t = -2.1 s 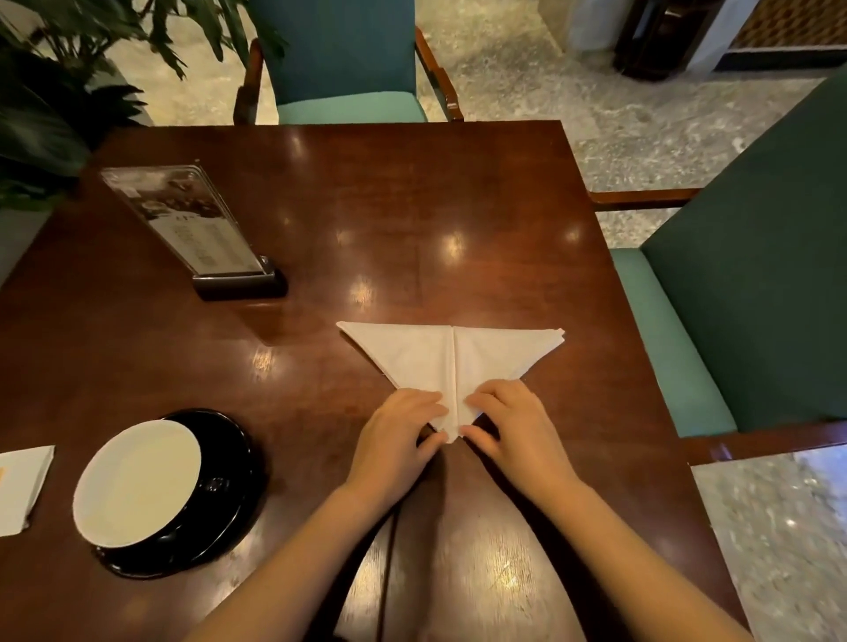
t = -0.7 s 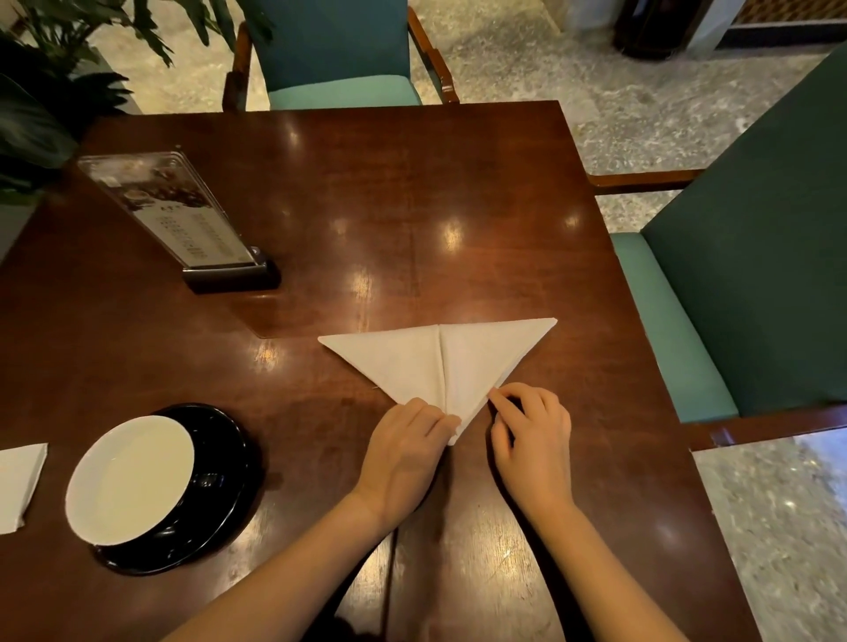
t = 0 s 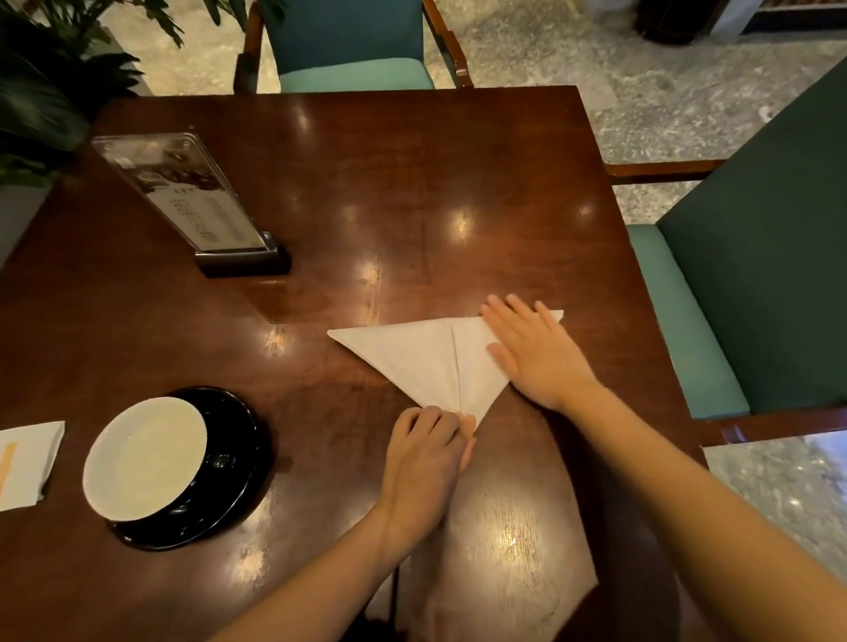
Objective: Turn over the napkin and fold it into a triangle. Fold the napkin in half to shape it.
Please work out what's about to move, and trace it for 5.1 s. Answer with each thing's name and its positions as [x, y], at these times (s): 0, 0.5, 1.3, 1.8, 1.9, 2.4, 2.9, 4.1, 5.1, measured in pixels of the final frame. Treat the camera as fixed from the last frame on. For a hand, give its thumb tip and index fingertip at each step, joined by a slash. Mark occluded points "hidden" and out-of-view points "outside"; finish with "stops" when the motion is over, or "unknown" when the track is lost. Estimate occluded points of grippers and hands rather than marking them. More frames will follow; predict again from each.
white cloth napkin: [453, 357] [428, 345] [408, 344] [419, 358] [420, 359] [411, 336] [411, 349] [397, 304] [392, 314]
left hand: [471, 432]/[469, 424] [395, 403]/[403, 394] [374, 384]/[376, 377] [373, 386]/[378, 373] [371, 385]/[377, 372] [374, 385]/[377, 376] [371, 386]/[375, 374] [366, 377]/[365, 388] [379, 347]/[363, 315]
right hand: [493, 344]/[486, 302] [528, 367]/[530, 334] [391, 346]/[375, 307] [377, 273]/[383, 237] [375, 273]/[380, 236] [378, 344]/[377, 309] [435, 383]/[439, 326] [399, 235]/[400, 250] [392, 253]/[387, 254]

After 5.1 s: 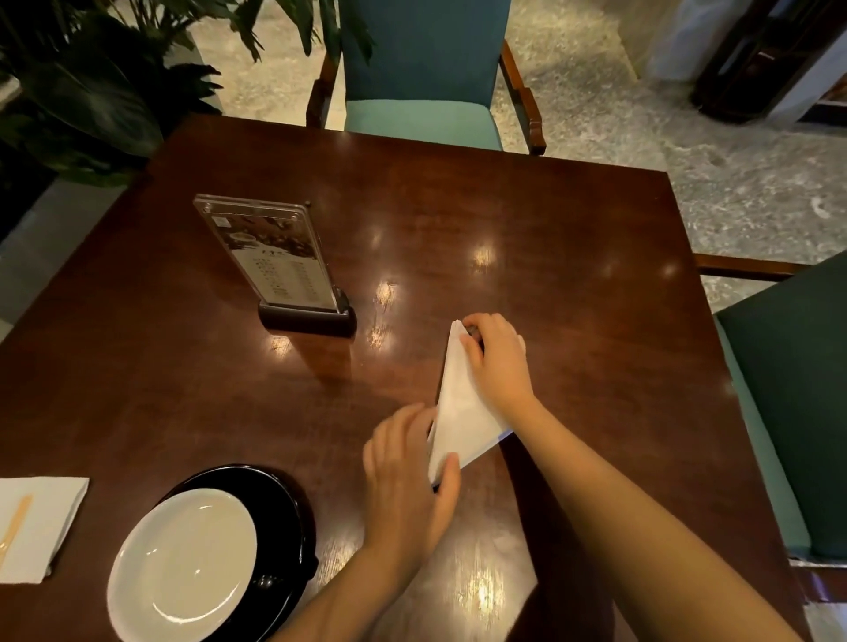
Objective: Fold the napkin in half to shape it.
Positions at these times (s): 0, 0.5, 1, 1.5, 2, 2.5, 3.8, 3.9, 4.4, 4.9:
white cloth napkin: [464, 408] [466, 399] [464, 409] [471, 404] [474, 395] [528, 446] [507, 470] [503, 473] [492, 526] [440, 577]
left hand: [454, 453]/[438, 410] [480, 451]/[455, 404] [476, 487]/[447, 429] [477, 486]/[447, 426] [470, 470]/[450, 440] [509, 449]/[509, 442] [491, 424]/[467, 405] [506, 423]/[489, 424] [497, 469]/[498, 474] outside/[405, 620]
right hand: [468, 333]/[460, 331] [451, 386]/[445, 342] [448, 365]/[452, 323] [454, 302]/[472, 264] [528, 434]/[496, 402] [544, 375]/[533, 359] [582, 490]/[570, 433] [583, 492]/[569, 432] [527, 494]/[531, 510] [473, 561]/[477, 564]

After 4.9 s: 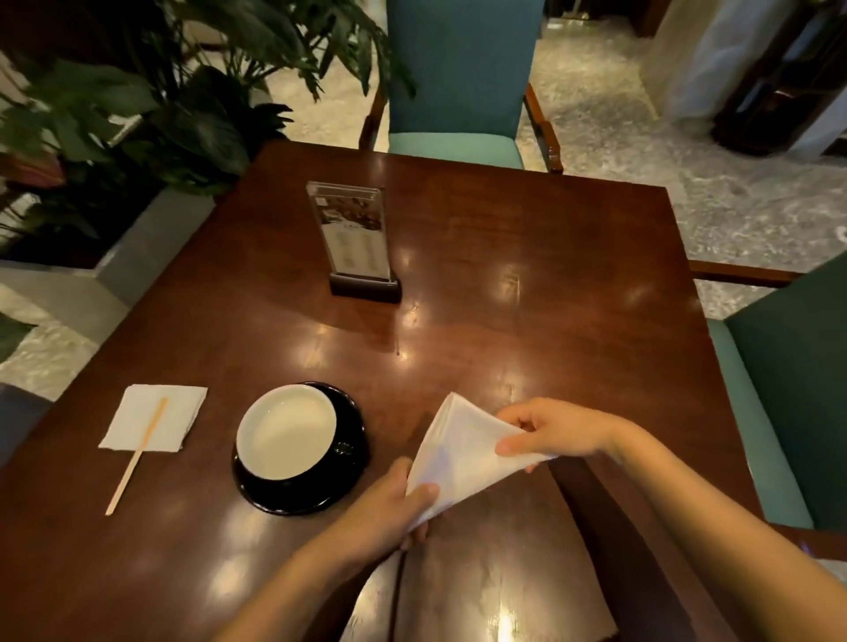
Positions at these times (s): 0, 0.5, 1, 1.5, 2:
white cloth napkin: [466, 453] [420, 450] [414, 458] [416, 449] [427, 449]
left hand: [441, 487]/[439, 483] [402, 520]/[400, 522] [403, 522]/[398, 512] [398, 519]/[387, 526] [403, 533]/[391, 534]
right hand: [491, 446]/[493, 452] [421, 400]/[409, 409] [426, 398]/[409, 403] [458, 409]/[452, 410] [478, 381]/[473, 390]

